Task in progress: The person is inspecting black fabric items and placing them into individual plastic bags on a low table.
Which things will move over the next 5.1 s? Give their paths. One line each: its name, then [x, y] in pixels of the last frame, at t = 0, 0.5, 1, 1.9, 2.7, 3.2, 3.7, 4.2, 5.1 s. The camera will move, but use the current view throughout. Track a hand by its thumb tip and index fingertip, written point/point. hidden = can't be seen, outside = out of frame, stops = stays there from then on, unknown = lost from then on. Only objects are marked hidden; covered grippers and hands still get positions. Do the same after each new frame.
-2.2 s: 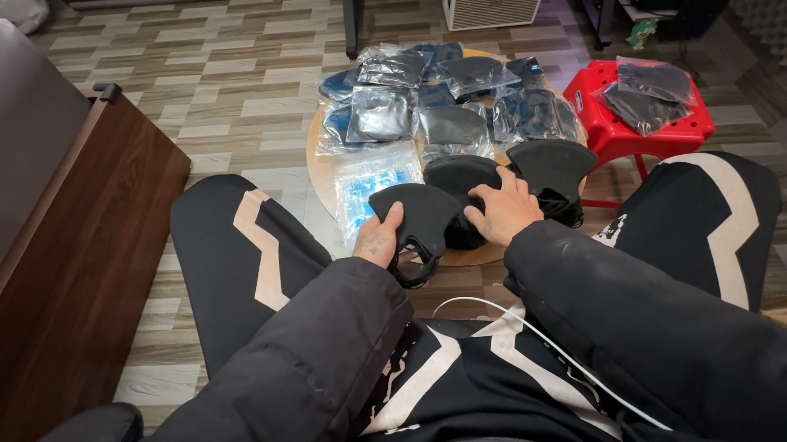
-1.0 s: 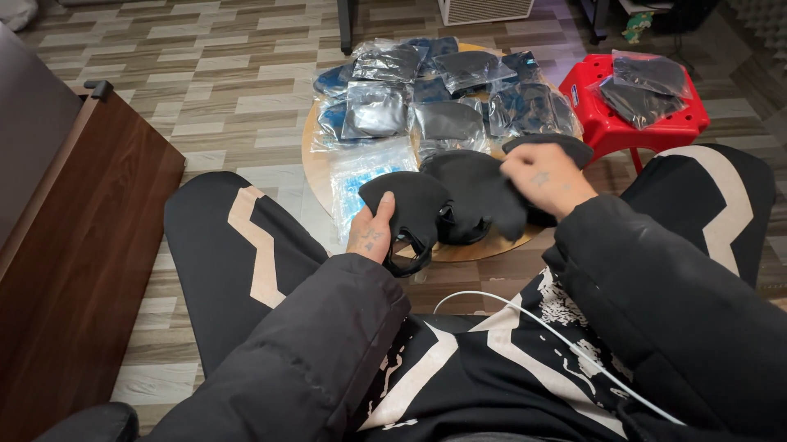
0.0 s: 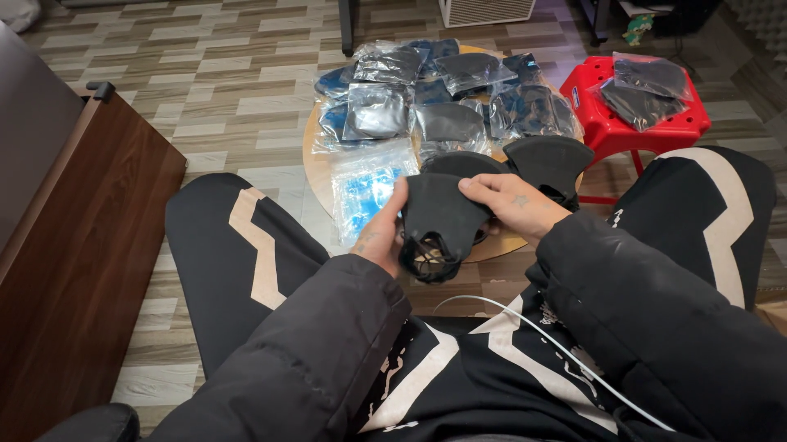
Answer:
stack of black fabric masks: [439, 214] [438, 215] [406, 214] [409, 211] [426, 224] [437, 209] [437, 211] [408, 208] [409, 211]
black fabric mask: [462, 165] [462, 165] [462, 165] [483, 176] [434, 212] hidden hidden hidden hidden
left hand: [414, 176]/[423, 190] [390, 173]/[418, 168] [399, 195]/[388, 209] [399, 192]/[385, 204] [412, 172]/[417, 199] [387, 175]/[408, 181] [391, 175]/[412, 170] [398, 202]/[382, 210] [394, 203]/[374, 210]
right hand: [459, 185]/[458, 203] [454, 185]/[450, 209] [464, 192]/[468, 190] [515, 156]/[513, 149] [450, 191]/[459, 188] [459, 177]/[456, 198] [457, 178]/[450, 201] [460, 175]/[464, 183] [478, 195]/[488, 164]

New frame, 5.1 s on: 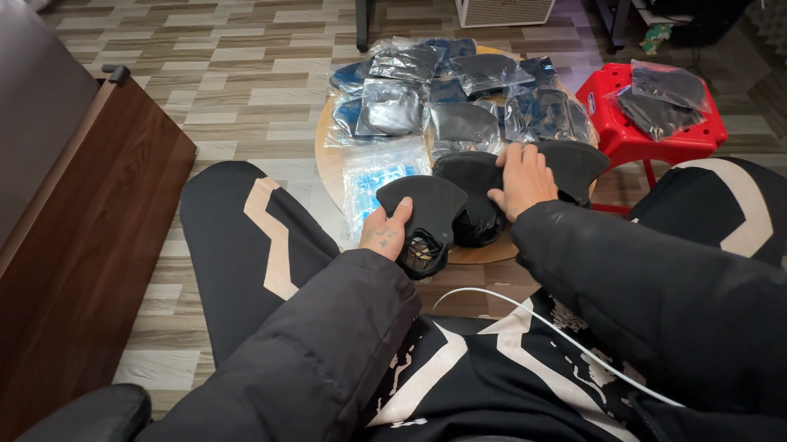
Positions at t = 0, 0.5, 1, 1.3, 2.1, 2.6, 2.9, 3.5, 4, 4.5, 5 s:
stack of black fabric masks: [423, 209] [423, 207] [423, 202] [433, 215] [455, 216] [459, 208] [458, 212] [470, 217] [467, 192] [496, 190] [540, 178]
black fabric mask: [469, 176] [483, 165] [519, 188] [456, 198] hidden hidden hidden hidden hidden hidden hidden
left hand: [410, 200]/[387, 206] [416, 198]/[394, 203] [416, 191]/[393, 196] [434, 191]/[419, 189] [459, 168]/[443, 195] [414, 163]/[437, 159] [417, 167]/[443, 163] [458, 202]/[446, 200] [457, 182]/[439, 180] [470, 193]/[461, 191] [386, 195]/[369, 186]
right hand: [492, 196]/[505, 166] [511, 160]/[510, 148] [536, 156]/[529, 152] [474, 189]/[475, 179] [480, 199]/[485, 178] [481, 181]/[477, 208] [479, 181]/[472, 207] [479, 174]/[480, 193] [474, 186]/[479, 180] [505, 182]/[501, 185] [550, 169]/[551, 168]

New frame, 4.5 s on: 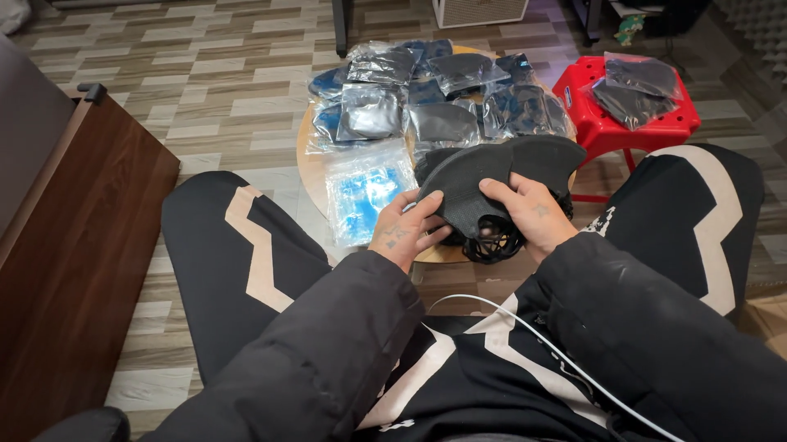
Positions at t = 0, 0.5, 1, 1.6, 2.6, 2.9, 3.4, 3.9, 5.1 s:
stack of black fabric masks: [470, 189] [513, 174] [510, 175] [505, 178] [489, 159] [475, 89] [464, 138] [446, 176] [444, 190]
clear plastic bag: [369, 190] [369, 190] [369, 190] [373, 189] [381, 180] [407, 167] [433, 188] [444, 183] [448, 190]
left hand: [444, 194]/[437, 192] [367, 200]/[350, 192] [368, 210]/[350, 200] [321, 189]/[320, 190] [379, 163]/[364, 167] [405, 155]/[389, 157] [437, 172]/[432, 168] [442, 180]/[434, 168] [430, 186]/[423, 181]
right hand: [478, 181]/[476, 183] [522, 165]/[524, 164] [516, 168]/[529, 164] [513, 171]/[524, 167] [493, 144]/[496, 131] [489, 81]/[482, 61] [470, 129]/[450, 121] [460, 178]/[455, 179] [459, 176]/[458, 170]

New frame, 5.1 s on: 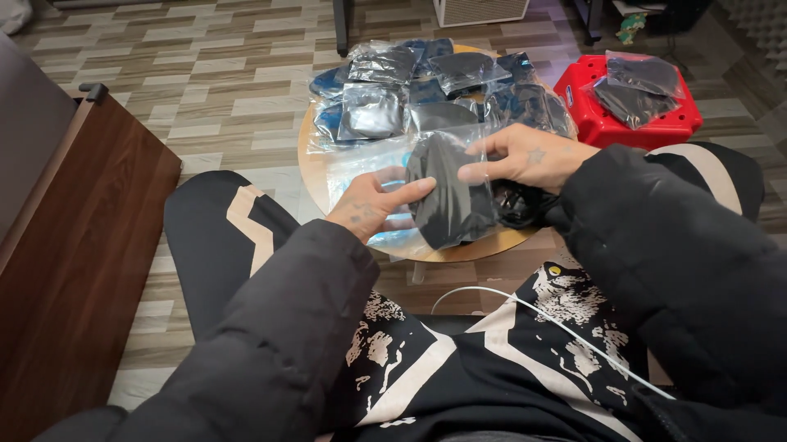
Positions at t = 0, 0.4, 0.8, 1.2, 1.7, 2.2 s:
stack of black fabric masks: [448, 187] [443, 196] [432, 192] [414, 182] [421, 182] [435, 139]
clear plastic bag: [451, 187] [447, 193] [438, 191] [423, 182] [425, 183] [436, 124]
left hand: [434, 182]/[426, 178] [441, 169]/[433, 175] [438, 162]/[424, 172] [410, 150]/[394, 162] [417, 148]/[400, 161] [400, 124]/[408, 132]
right hand: [463, 172]/[462, 167] [447, 179]/[455, 172] [449, 182]/[453, 184] [492, 144]/[488, 156] [469, 158]/[470, 156] [464, 193]/[457, 197]

